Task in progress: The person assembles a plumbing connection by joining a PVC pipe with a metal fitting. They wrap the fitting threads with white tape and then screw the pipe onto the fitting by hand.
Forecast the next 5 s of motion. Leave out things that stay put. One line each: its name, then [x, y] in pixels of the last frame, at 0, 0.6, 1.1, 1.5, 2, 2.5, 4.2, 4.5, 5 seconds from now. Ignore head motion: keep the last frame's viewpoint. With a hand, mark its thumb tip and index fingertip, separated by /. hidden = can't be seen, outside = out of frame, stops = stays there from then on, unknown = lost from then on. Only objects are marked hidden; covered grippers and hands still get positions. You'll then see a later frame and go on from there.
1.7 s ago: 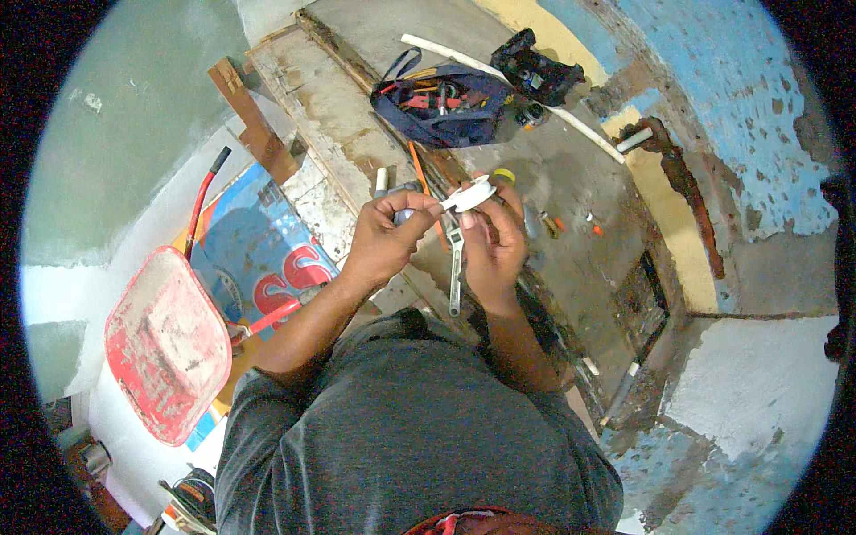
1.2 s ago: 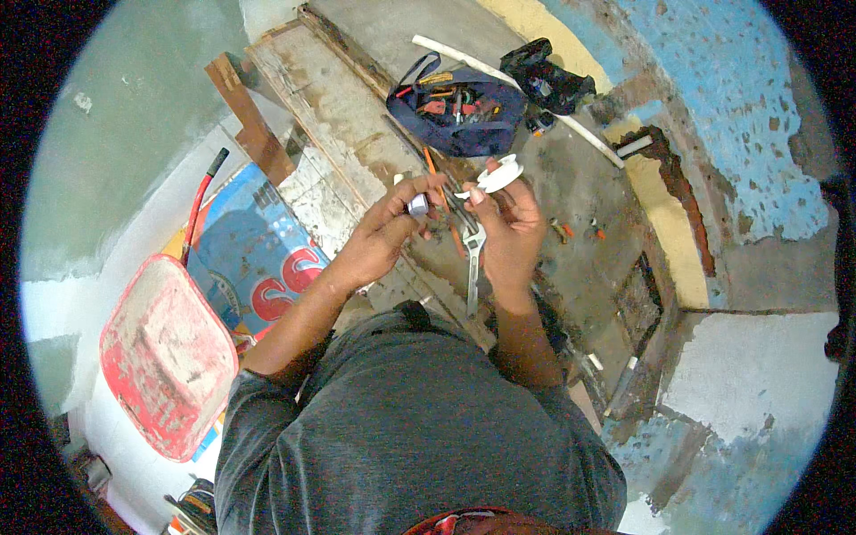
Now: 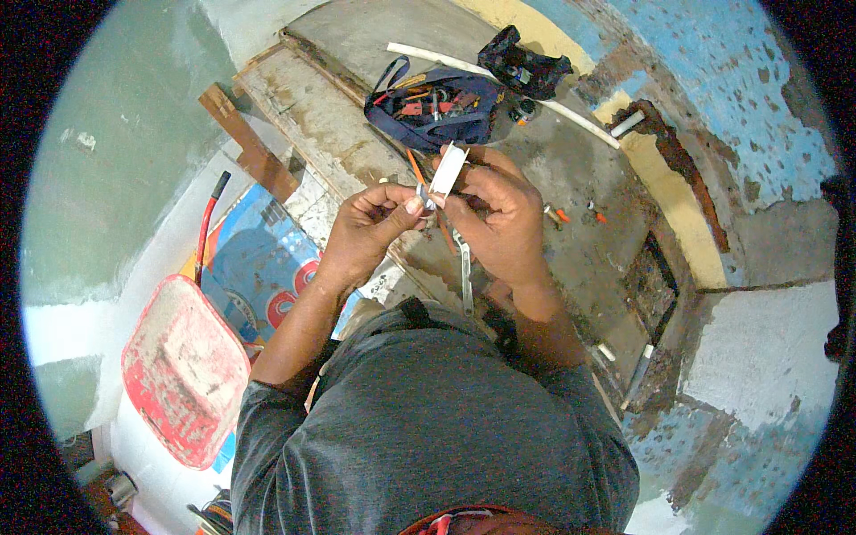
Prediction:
white thread seal tape spool: [449, 170] [438, 176] [442, 173] [444, 162] [422, 179] [414, 190] [422, 183] [420, 192] [428, 205]
small gray threaded PVC fitting: [424, 197] [422, 206] [420, 208] [417, 201] [405, 169] [402, 155] [411, 177] [409, 171] [408, 181]
left hand: [414, 201]/[422, 201] [421, 216]/[428, 211] [417, 220]/[421, 210] [411, 214]/[415, 202] [403, 180]/[404, 178] [402, 167]/[400, 164] [407, 195]/[407, 186] [407, 190]/[409, 179] [405, 201]/[403, 189]
right hand: [447, 199]/[449, 173] [449, 200]/[446, 178] [439, 201]/[436, 172] [444, 199]/[437, 174] [423, 206]/[423, 189] [416, 214]/[417, 203] [423, 202]/[423, 190] [420, 207]/[424, 198] [434, 211]/[420, 197]

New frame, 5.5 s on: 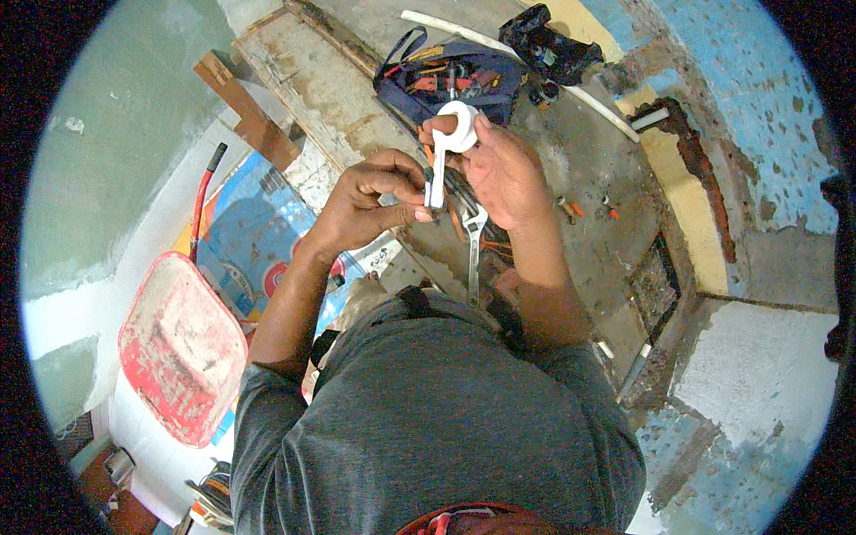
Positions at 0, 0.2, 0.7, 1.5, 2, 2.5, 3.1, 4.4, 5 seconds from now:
white thread seal tape spool: [456, 127] [432, 146] [439, 210] [422, 205] [471, 144] [428, 192] [467, 122] [421, 211] [454, 136]
small gray threaded PVC fitting: [433, 195] [424, 181] [415, 160] [419, 157] [439, 181] [424, 158] [441, 181] [421, 157] [423, 191]
left hand: [425, 220]/[424, 207] [418, 206]/[418, 193] [411, 184]/[409, 172] [413, 181]/[411, 169] [429, 205]/[431, 193] [418, 184]/[417, 172] [431, 204]/[430, 191] [411, 182]/[411, 168] [410, 214]/[410, 198]
right hand: [484, 125]/[440, 126] [443, 158]/[420, 153] [440, 224]/[432, 194] [424, 221]/[417, 207] [499, 146]/[453, 136] [428, 205]/[420, 194] [495, 136]/[459, 119] [420, 223]/[417, 210] [470, 153]/[439, 139]

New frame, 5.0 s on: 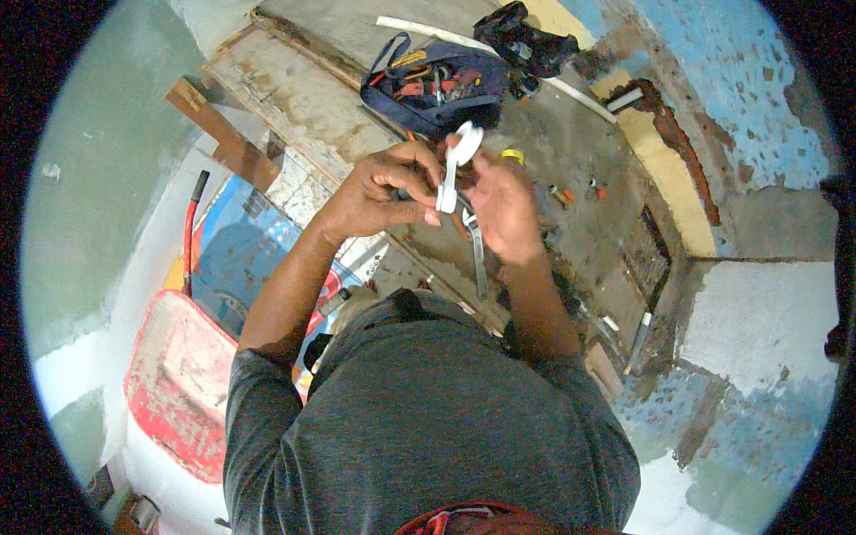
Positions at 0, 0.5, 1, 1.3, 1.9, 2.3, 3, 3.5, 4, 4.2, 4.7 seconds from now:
white thread seal tape spool: [467, 143] [441, 230] [468, 160] [427, 230] [461, 167] [445, 228] [427, 223] [476, 175] [429, 209] [427, 232] [471, 150]
small gray threaded PVC fitting: [445, 199] [430, 180] [447, 214] [431, 186] [442, 208] [429, 191] [426, 177] [444, 203] [431, 189] [427, 177] [444, 209]
left hand: [435, 224]/[434, 208] [423, 202]/[421, 191] [435, 238]/[434, 225] [423, 211]/[422, 199] [431, 234]/[432, 220] [420, 212]/[419, 200] [419, 201]/[417, 190] [432, 226]/[434, 212] [424, 212]/[423, 197] [419, 199]/[418, 187] [432, 231]/[434, 215]
right hand: [484, 159]/[450, 146] [438, 249]/[430, 228] [481, 179]/[453, 168] [428, 244]/[423, 232] [477, 181]/[453, 169] [451, 241]/[432, 226] [425, 244]/[422, 231] [497, 181]/[460, 165] [425, 225]/[420, 212] [425, 246]/[421, 225] [482, 169]/[455, 155]

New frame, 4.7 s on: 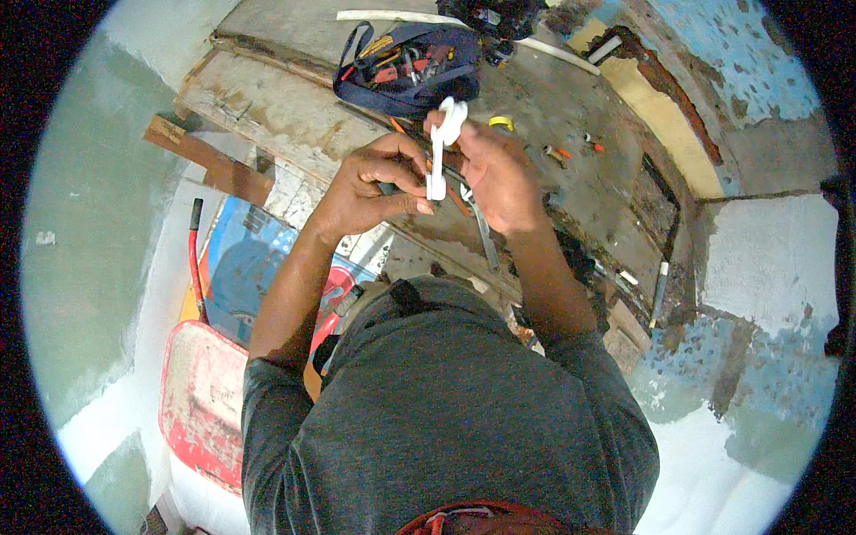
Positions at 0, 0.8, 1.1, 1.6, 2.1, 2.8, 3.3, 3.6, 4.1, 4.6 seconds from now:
white thread seal tape spool: [451, 122] [457, 128] [423, 205] [458, 133] [448, 179] [443, 193] [421, 207] [445, 156] [423, 191] [457, 160]
small gray threaded PVC fitting: [435, 187] [439, 189] [420, 165] [435, 187] [423, 173] [420, 174] [416, 163] [428, 177] [419, 162] [433, 170]
left hand: [427, 212]/[426, 195] [430, 212]/[429, 198] [417, 192]/[413, 179] [428, 210]/[425, 196] [421, 197]/[419, 185] [414, 196]/[410, 183] [413, 187]/[410, 174] [422, 199]/[419, 184] [417, 186]/[412, 173] [432, 193]/[430, 179]
right hand: [466, 139]/[436, 130] [479, 137]/[441, 132] [429, 225]/[424, 211] [478, 147]/[450, 138] [468, 180]/[439, 167] [456, 205]/[433, 181] [421, 229]/[414, 208] [463, 163]/[431, 153] [421, 208]/[415, 193] [468, 165]/[439, 152]

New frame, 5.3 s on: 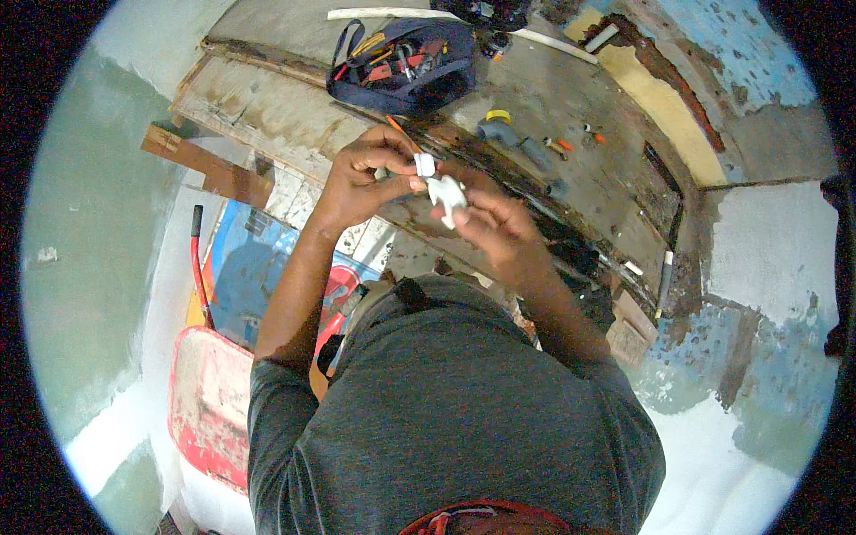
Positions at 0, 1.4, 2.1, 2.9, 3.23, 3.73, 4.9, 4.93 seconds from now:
white thread seal tape spool: [448, 199] [425, 198] [434, 143] [456, 137] [441, 166] [477, 186] [481, 161] [478, 156]
small gray threaded PVC fitting: [424, 165] [419, 160] [431, 185] [436, 188] [429, 165] [451, 162] [453, 151] [453, 153]
left hand: [421, 187]/[418, 175] [417, 186]/[412, 173] [423, 211]/[420, 197] [427, 213]/[426, 197] [427, 191]/[420, 180] [447, 186]/[443, 173] [454, 171]/[450, 161] [455, 174]/[451, 163]
right hand: [451, 215]/[434, 195] [426, 218]/[421, 197] [448, 165]/[428, 154] [484, 135]/[443, 130] [437, 200]/[434, 185] [490, 190]/[463, 181] [491, 163]/[466, 146] [493, 155]/[466, 140]

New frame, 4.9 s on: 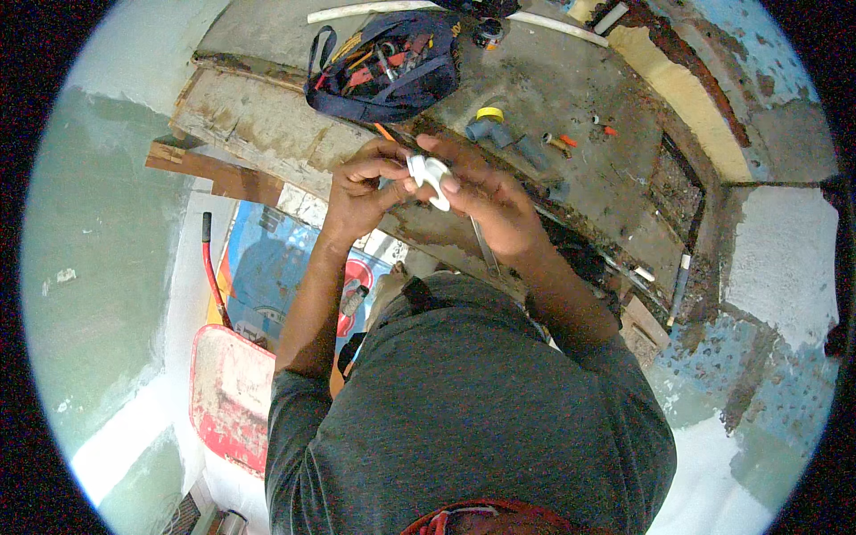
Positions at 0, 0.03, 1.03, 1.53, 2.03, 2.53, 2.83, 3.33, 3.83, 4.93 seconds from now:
white thread seal tape spool: [435, 182] [432, 176] [472, 173] [522, 171] [559, 171] [590, 188] stops
small gray threaded PVC fitting: [415, 166] [415, 168] [408, 190] [395, 235] [313, 218] [422, 215] [434, 204] [419, 212] [447, 234] [453, 190]
brass pipe fitting: hidden hidden hidden [414, 187] [414, 187] [414, 187] [414, 187] [414, 187] hidden [386, 181]
left hand: [417, 187]/[411, 177] [418, 190]/[413, 179] [415, 194]/[411, 179] [404, 235]/[397, 232] [319, 222]/[316, 216] [417, 209]/[420, 212] [434, 198]/[449, 196] [414, 208]/[423, 204] [411, 216]/[406, 191] [382, 200]/[380, 175]
right hand: [446, 183]/[423, 162] [448, 174]/[424, 156] [423, 205]/[426, 188] [408, 239]/[411, 236] [549, 192]/[553, 184] [515, 213]/[522, 190] [432, 230]/[437, 200] [416, 227]/[423, 201] [446, 246]/[443, 229] [456, 207]/[450, 180]

